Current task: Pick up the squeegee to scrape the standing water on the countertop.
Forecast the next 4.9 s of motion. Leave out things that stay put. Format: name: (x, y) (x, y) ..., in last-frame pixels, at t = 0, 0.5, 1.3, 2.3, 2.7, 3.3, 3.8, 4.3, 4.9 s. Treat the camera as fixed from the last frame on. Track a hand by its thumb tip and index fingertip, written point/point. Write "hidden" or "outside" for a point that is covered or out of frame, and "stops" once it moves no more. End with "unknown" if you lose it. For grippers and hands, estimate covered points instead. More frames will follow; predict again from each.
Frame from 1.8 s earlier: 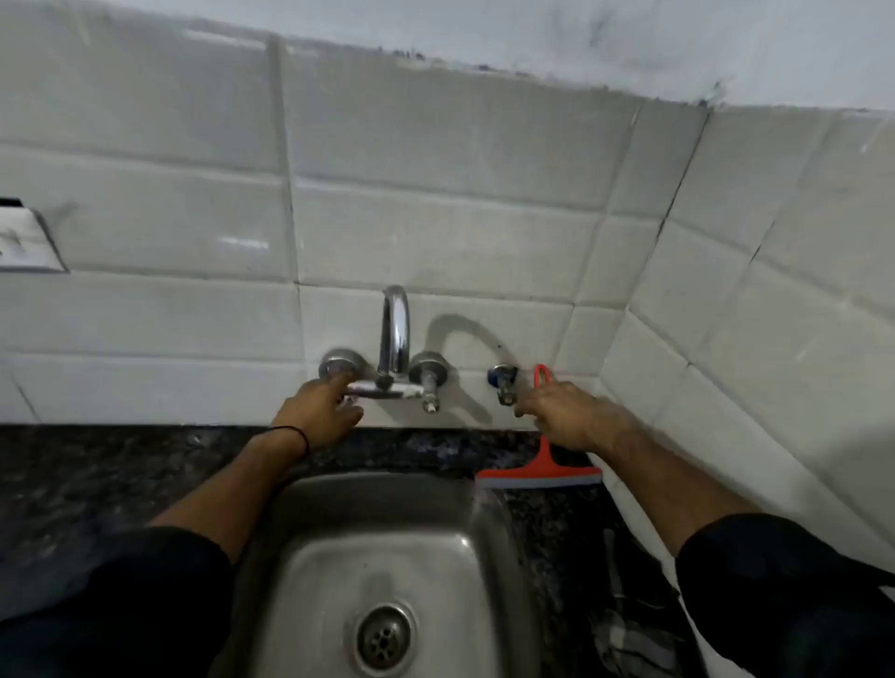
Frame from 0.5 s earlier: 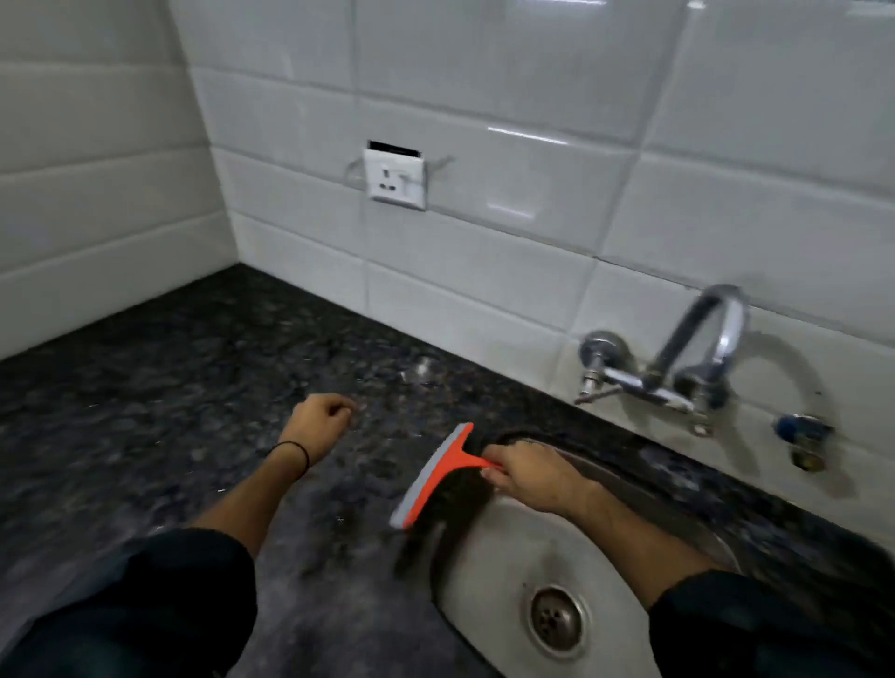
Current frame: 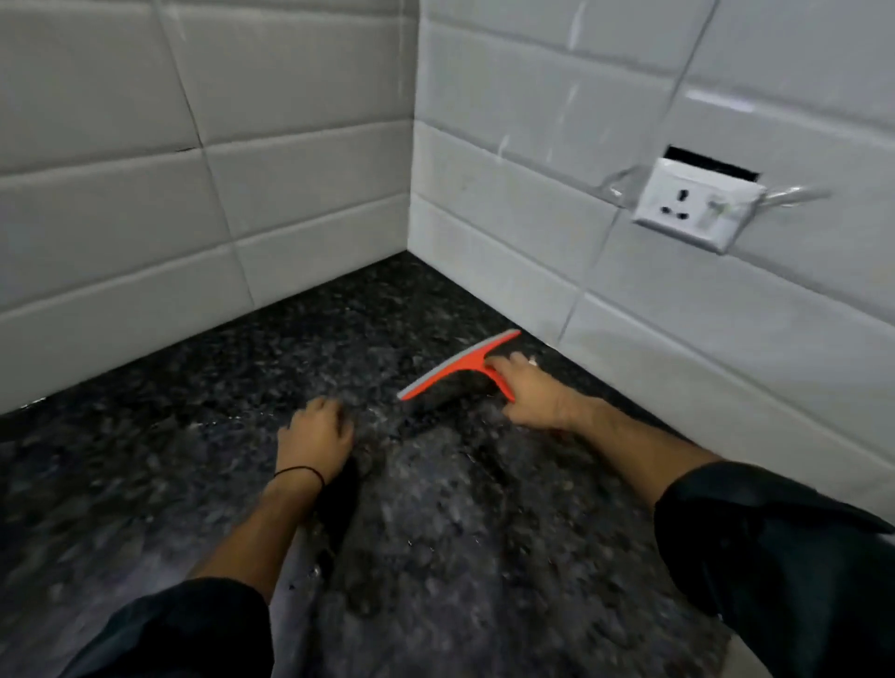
orange squeegee with grey blade: (473, 362) (368, 267) (485, 349) (179, 358) (56, 374) (250, 415) (416, 427) outside outside
left hand: (349, 417)/(342, 418) (355, 383)/(313, 335) (356, 381)/(315, 334) (126, 519)/(17, 509) (127, 519)/(19, 510) (122, 524)/(36, 509) (167, 582)/(106, 561) outside outside
right hand: (503, 413)/(493, 374) (395, 278)/(382, 266) (504, 362)/(494, 355) (217, 390)/(208, 377) (42, 387)/(55, 380) (280, 409)/(273, 395) (460, 418)/(420, 429) (44, 497)/(1, 503) (5, 568)/(5, 562)

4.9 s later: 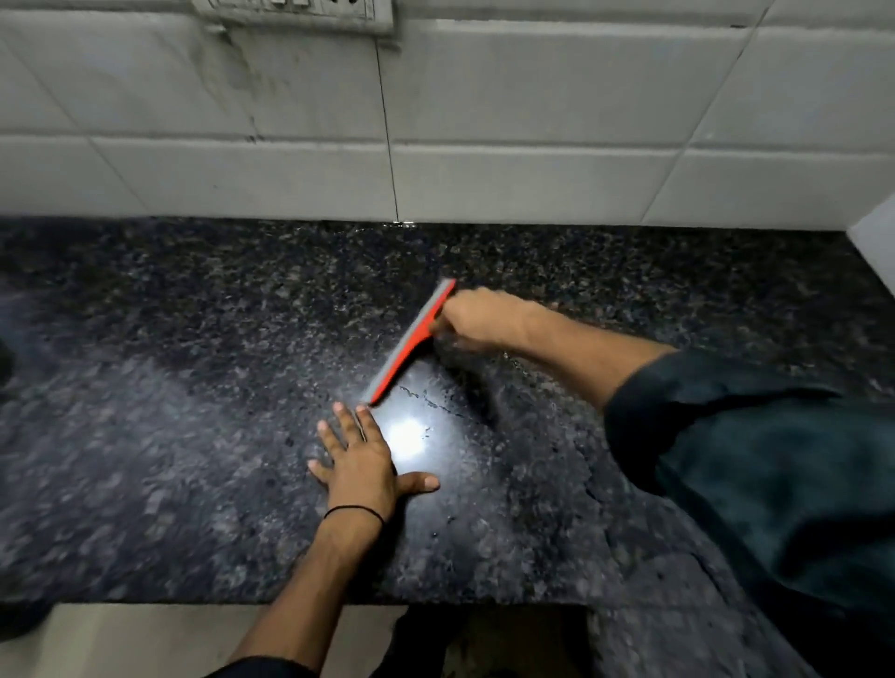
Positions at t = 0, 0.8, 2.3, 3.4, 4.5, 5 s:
orange squeegee with grey blade: (424, 331) (844, 545) (824, 495) (794, 287) outside outside
left hand: (441, 477)/(356, 404) (561, 534)/(515, 432) (647, 494)/(617, 405) (723, 483)/(707, 389) (809, 564)/(805, 491) (806, 601)/(799, 500)
right hand: (455, 337)/(448, 331) outside/(845, 536) outside/(830, 500) (836, 312)/(797, 290) outside outside

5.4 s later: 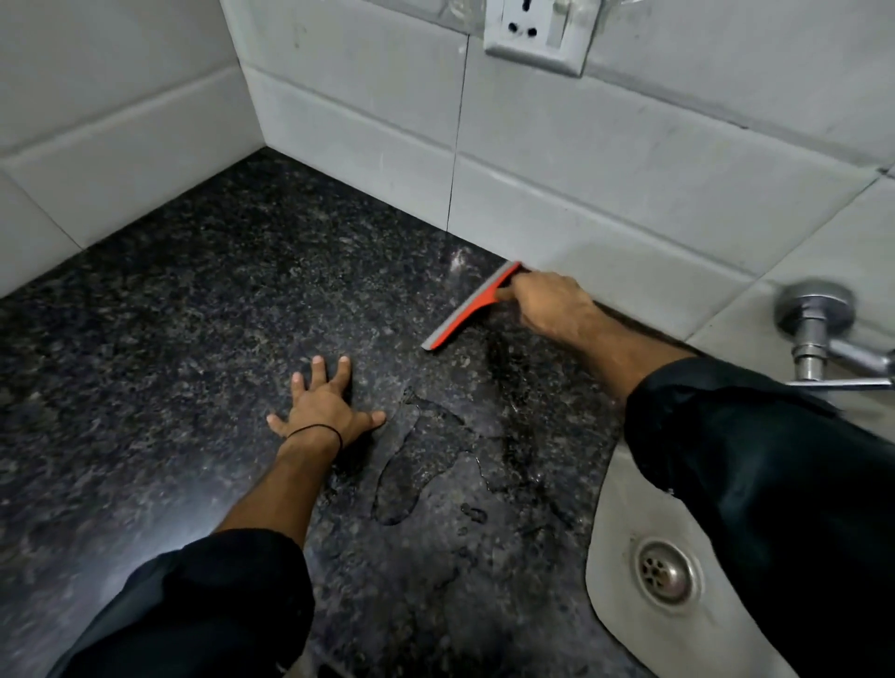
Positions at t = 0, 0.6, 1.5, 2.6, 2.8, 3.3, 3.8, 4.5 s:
orange squeegee with grey blade: (485, 296) (640, 411) (352, 477) (458, 373) (427, 366) (688, 469) (590, 349) (704, 485)
left hand: (385, 414)/(344, 356) (368, 420)/(341, 387) (320, 605)/(208, 547) (447, 570)/(382, 471) (448, 568)/(382, 469) (483, 528)/(436, 452) (512, 544)/(466, 452) (503, 545)/(466, 461)
right hand: (519, 305)/(513, 301) (664, 424)/(635, 404) (390, 464)/(366, 454) (506, 376)/(459, 368) (462, 373)/(425, 367) (738, 479)/(681, 457) (637, 383)/(593, 348) (746, 503)/(709, 472)

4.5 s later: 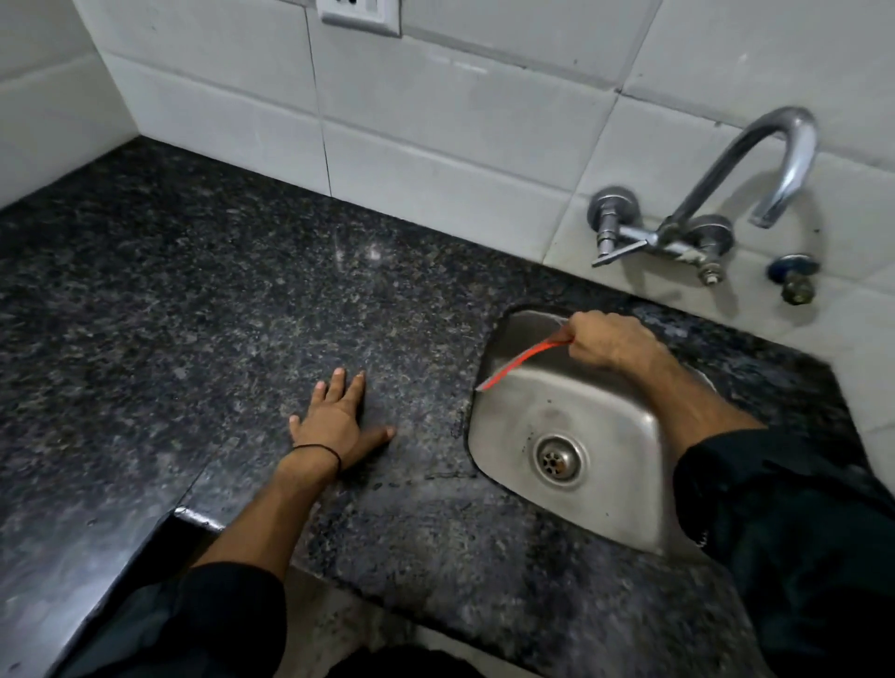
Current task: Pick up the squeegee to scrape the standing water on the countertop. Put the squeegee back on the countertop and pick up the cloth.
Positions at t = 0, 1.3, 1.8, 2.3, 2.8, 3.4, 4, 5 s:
orange squeegee with grey blade: (543, 347) (489, 460) (584, 446) (636, 420) (736, 396) (784, 365) (774, 365) (774, 365)
dark checked cloth: hidden hidden (881, 569) (881, 569) (881, 569) (881, 569) (881, 569) (877, 528)
left hand: (394, 426)/(358, 370) (278, 549)/(245, 485) (392, 547)/(384, 491) (485, 447)/(489, 441) (661, 334)/(665, 314) (688, 311)/(729, 248) (694, 315)/(729, 250) (792, 559)/(789, 503)
right hand: (568, 349)/(548, 339) (556, 458)/(494, 452) (649, 510)/(599, 457) (653, 441)/(632, 442) (785, 356)/(758, 374) (831, 312)/(798, 337) (863, 369)/(862, 376) (841, 520)/(848, 497)

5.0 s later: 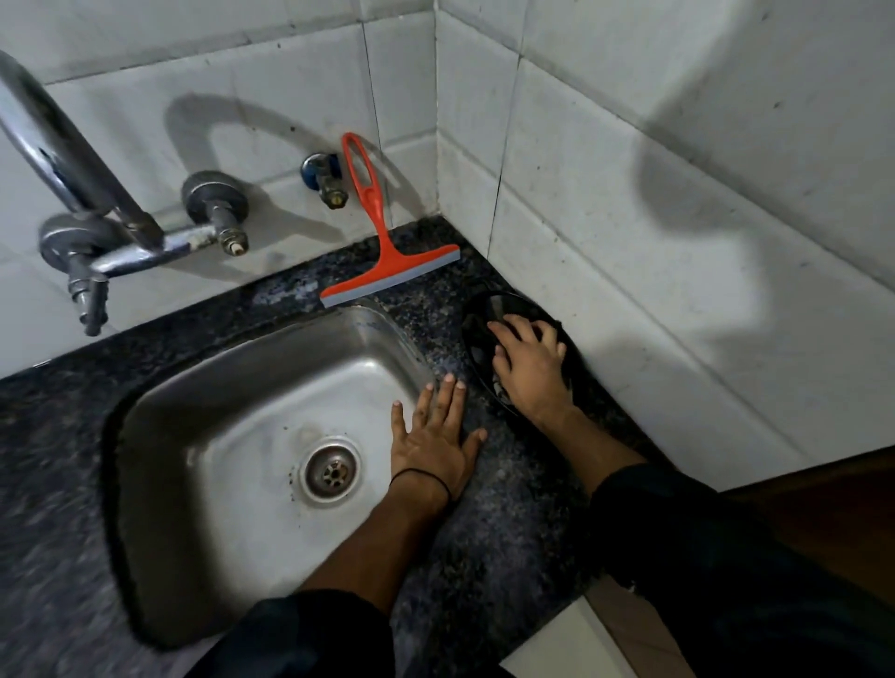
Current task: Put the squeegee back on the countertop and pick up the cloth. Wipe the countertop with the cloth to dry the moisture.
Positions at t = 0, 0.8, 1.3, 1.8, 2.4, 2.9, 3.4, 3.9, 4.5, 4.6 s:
dark checked cloth: (512, 343) (189, 449) outside outside outside outside outside outside outside outside
left hand: (480, 424)/(457, 376) (126, 522)/(142, 506) outside outside outside outside outside outside outside outside
right hand: (499, 350)/(495, 326) (194, 406)/(171, 402) outside outside outside outside outside outside outside outside

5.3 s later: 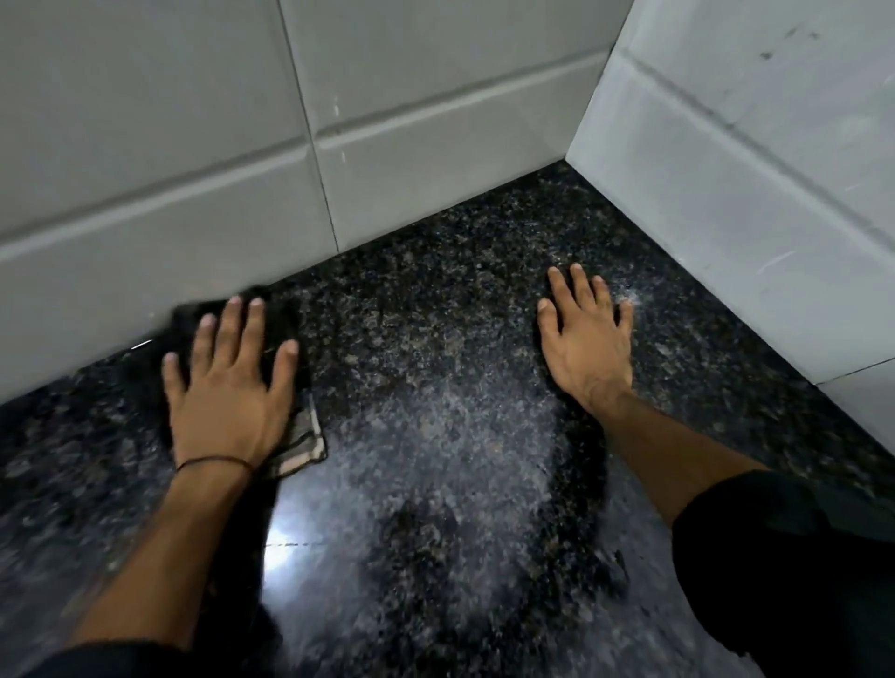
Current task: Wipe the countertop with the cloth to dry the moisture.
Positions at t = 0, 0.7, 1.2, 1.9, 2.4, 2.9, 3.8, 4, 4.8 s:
dark checked cloth: (245, 384) (247, 449) outside (568, 426) (699, 392) (690, 405) (528, 559) outside outside
left hand: (287, 350)/(257, 307) (290, 396)/(269, 350) outside/(552, 610) (626, 425)/(614, 366) (767, 414)/(781, 371) (764, 419)/(768, 369) (598, 551)/(572, 477) outside/(786, 650) outside
right hand: (548, 301)/(559, 269) (529, 328)/(541, 298) (612, 546)/(597, 488) (748, 486)/(754, 442) (753, 484)/(776, 445) (762, 491)/(773, 448) outside outside outside

